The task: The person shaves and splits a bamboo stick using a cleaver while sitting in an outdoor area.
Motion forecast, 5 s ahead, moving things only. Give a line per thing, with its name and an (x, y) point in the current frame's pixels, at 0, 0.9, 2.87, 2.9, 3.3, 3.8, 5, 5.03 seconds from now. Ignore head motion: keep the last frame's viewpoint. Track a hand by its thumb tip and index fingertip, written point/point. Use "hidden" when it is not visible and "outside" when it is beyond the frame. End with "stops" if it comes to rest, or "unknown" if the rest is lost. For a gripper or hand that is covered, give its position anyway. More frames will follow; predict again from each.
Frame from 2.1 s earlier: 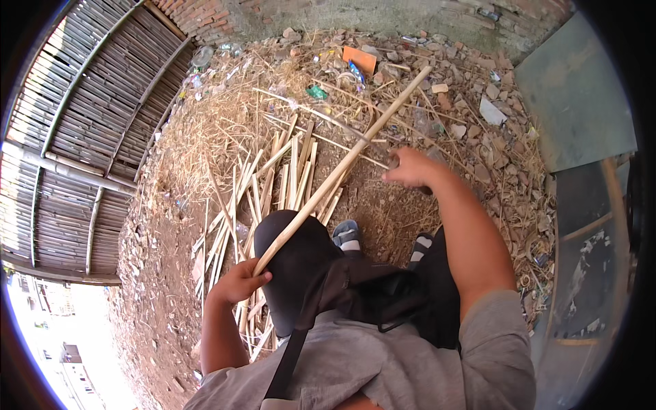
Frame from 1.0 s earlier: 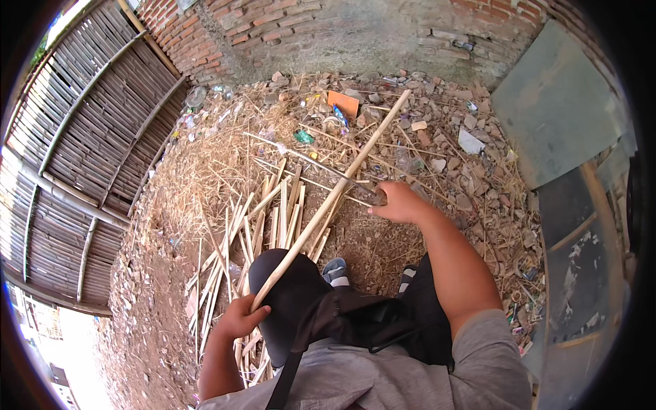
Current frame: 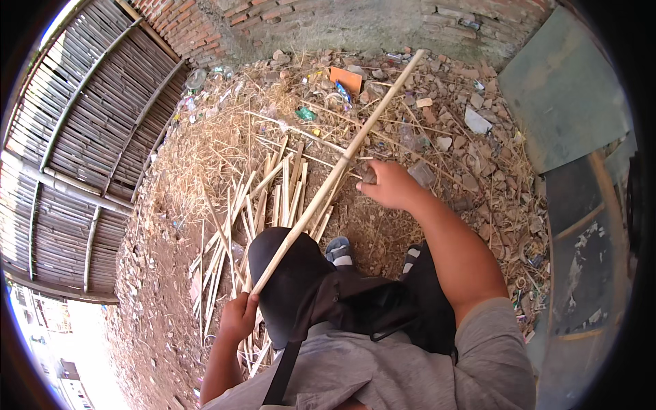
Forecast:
long metal cleaver: (336, 151) (350, 144) (294, 231) (300, 218) (300, 212) (302, 217) (360, 139) (350, 146)
left hand: (256, 295)/(250, 307) (252, 286)/(253, 299) (251, 284)/(250, 299) (251, 285)/(251, 300) (255, 284)/(250, 297) (255, 289)/(250, 295) (255, 284)/(247, 290) (256, 284)/(247, 290)
right hand: (360, 188)/(370, 178) (373, 182)/(373, 171) (354, 222)/(352, 211) (354, 224)/(352, 213) (354, 217)/(350, 204) (360, 217)/(354, 208) (381, 174)/(385, 166) (378, 181)/(381, 172)

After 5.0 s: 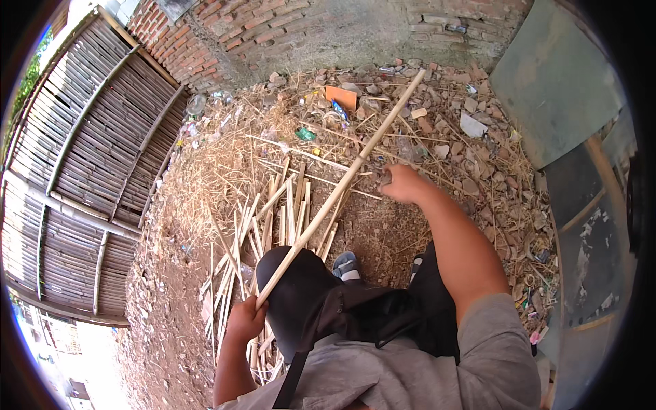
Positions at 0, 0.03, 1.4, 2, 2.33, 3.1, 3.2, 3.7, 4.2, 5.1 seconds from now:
long bamboo strip: (341, 187) (342, 188) (340, 192) (344, 200) (343, 186) (348, 196) (348, 194) (343, 186) stops
long metal cleaver: (357, 158) (347, 166) (354, 165) (373, 149) (309, 236) (378, 147) (347, 171) (363, 164) (368, 150) (387, 135)
right hand: (379, 189)/(383, 181) (376, 196)/(379, 188) (381, 199)/(383, 189) (389, 184)/(392, 174) (364, 230)/(361, 218) (395, 178)/(399, 168) (382, 196)/(385, 184) (388, 190)/(388, 173) (391, 183)/(394, 169) (394, 178)/(398, 165)

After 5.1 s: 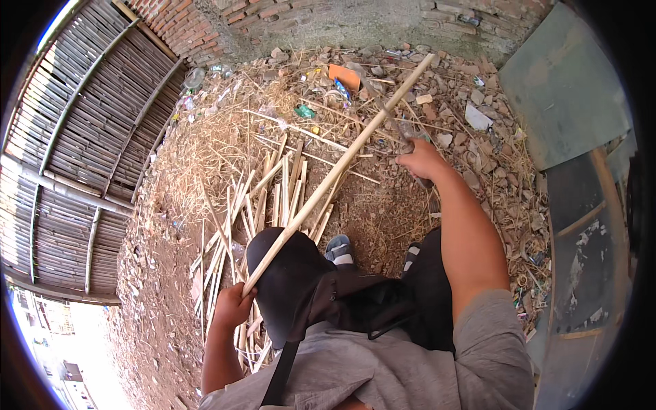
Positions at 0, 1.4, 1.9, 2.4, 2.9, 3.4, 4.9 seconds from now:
long metal cleaver: (391, 118) (394, 120) (352, 164) (344, 168) (343, 169) (340, 186) (313, 207)
right hand: (395, 162)/(400, 149) (400, 166)/(408, 164) (376, 194)/(379, 177) (371, 199)/(373, 183) (371, 198)/(370, 181) (369, 209)/(368, 194) (365, 218)/(367, 199)

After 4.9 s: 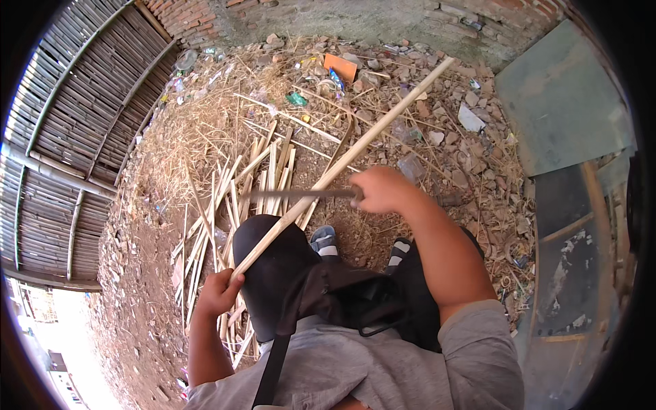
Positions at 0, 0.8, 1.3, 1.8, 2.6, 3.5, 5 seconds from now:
long bamboo strip: (340, 165) (340, 178) (336, 165) (333, 171) (340, 166) (309, 195) (313, 198)
long metal cleaver: (305, 194) (349, 161) (347, 159) (340, 161) (321, 173) (336, 176) (364, 148)
left hand: (243, 276)/(229, 289) (243, 277)/(233, 282) (244, 277)/(238, 283) (243, 278)/(238, 282) (245, 280)/(233, 285) (244, 277)/(237, 276) (242, 272)/(235, 268)
right hand: (359, 210)/(361, 190) (371, 183)/(380, 166) (369, 181)/(375, 167) (363, 185)/(372, 174) (363, 197)/(365, 182) (360, 199)/(361, 183) (383, 173)/(391, 162)

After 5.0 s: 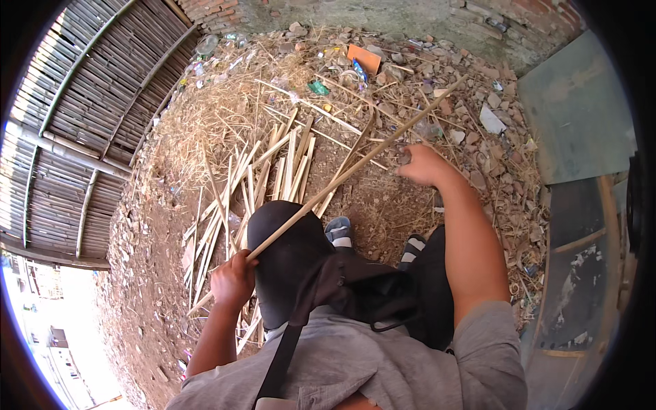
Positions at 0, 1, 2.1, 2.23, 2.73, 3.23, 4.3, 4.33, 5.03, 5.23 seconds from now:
long bamboo strip: (329, 189) (328, 179) (349, 163) (347, 162) stops
long metal cleaver: (382, 141) (364, 145) (370, 139) (349, 143) (356, 149) (345, 146) (320, 174) (311, 194) (378, 137) (359, 148)
left hand: (253, 260)/(247, 256) (252, 260)/(244, 250) (257, 272)/(242, 272) (255, 270)/(245, 270) (254, 270)/(254, 269) (257, 274)/(258, 275) stops
right hand: (400, 168)/(409, 157) (383, 175)/(386, 163) (389, 174)/(392, 165) (385, 172)/(390, 162) (381, 179)/(388, 171) (377, 181)/(383, 169) (367, 195)/(372, 179) (369, 197)/(373, 179) (391, 177)/(396, 161) (385, 178)/(393, 161)

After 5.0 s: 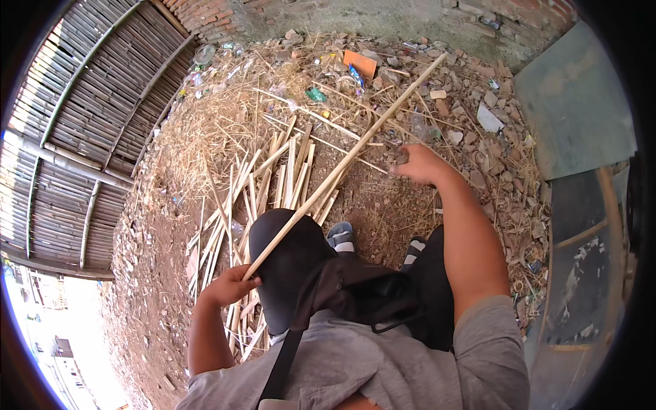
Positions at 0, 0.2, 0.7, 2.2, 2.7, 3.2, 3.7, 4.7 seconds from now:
long bamboo strip: (344, 163) (345, 162) (345, 161) (360, 159) (355, 150) (352, 148) (356, 150) (354, 152)
long metal cleaver: (375, 141) (357, 153) (360, 154) (391, 123) (390, 121) (390, 114) (392, 114) (397, 116)
left hand: (260, 282)/(264, 279) (261, 283)/(264, 281) (262, 280)/(262, 280) (262, 268)/(253, 277) stops
right hand: (389, 180)/(394, 164) (383, 181)/(391, 164) (385, 181)/(389, 168) (403, 163)/(411, 153) (395, 161)/(402, 150) stops

